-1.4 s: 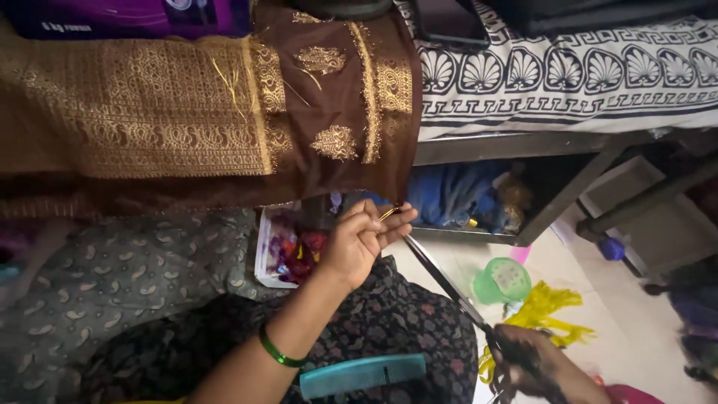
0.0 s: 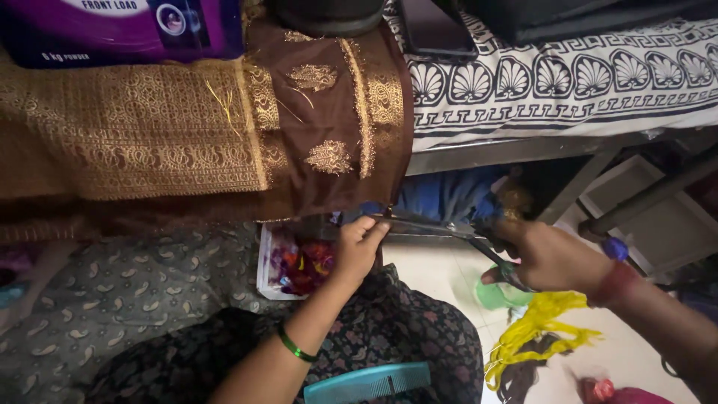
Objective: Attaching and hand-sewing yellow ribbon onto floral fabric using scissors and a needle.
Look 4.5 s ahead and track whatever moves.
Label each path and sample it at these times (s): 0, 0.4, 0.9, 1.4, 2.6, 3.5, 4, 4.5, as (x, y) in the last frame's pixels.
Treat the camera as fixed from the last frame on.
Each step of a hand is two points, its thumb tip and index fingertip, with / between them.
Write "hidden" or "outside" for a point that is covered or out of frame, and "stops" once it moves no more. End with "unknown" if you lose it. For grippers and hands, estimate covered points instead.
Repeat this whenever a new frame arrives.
metal scissors with black handles: (454, 230) (440, 231) (413, 316) (389, 396) stops
bundle of brown thread: (379, 249) (377, 251) (351, 261) (380, 275) (349, 287) (394, 297) (368, 297) (256, 303)
left hand: (386, 225)/(389, 225) (380, 229)/(382, 232) (342, 260)/(350, 265) (376, 264)/(388, 275) (348, 298)/(355, 284) (379, 322)/(360, 320) (360, 319)/(367, 299) (248, 287)/(257, 279)
right hand: (479, 282)/(494, 242) (464, 282)/(464, 235) (476, 337)/(456, 314) (374, 325)/(371, 303) (353, 285)/(360, 279) (462, 252)/(459, 252) (368, 308)/(369, 298) (403, 376)/(405, 365)

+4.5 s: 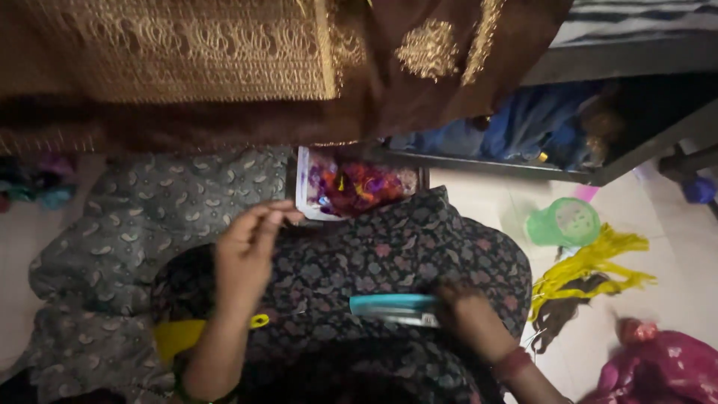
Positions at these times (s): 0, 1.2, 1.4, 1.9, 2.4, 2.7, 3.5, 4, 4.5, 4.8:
teal plastic comb: (398, 304) (551, 219) (428, 305) (592, 277) (573, 245) (534, 237) (480, 246) (540, 251) (470, 281) (544, 267)
bundle of brown thread: (289, 229) (275, 224) (358, 202) (501, 266) (460, 271) (458, 274) (444, 276) (451, 274) (441, 282) (451, 280)
left hand: (280, 212)/(289, 203) (273, 196)/(275, 189) (368, 181)/(371, 176) (467, 270)/(472, 267) (420, 294)/(424, 298) (418, 295)/(422, 299) (402, 293)/(406, 294) stops
right hand: (438, 308)/(441, 298) (548, 274)/(541, 269) (503, 323)/(496, 316) (571, 324)/(572, 320) (546, 287)/(549, 286) (519, 284)/(524, 283) (515, 295)/(516, 288) (530, 303)/(536, 294) (512, 324)/(516, 315) (538, 316)/(544, 308)

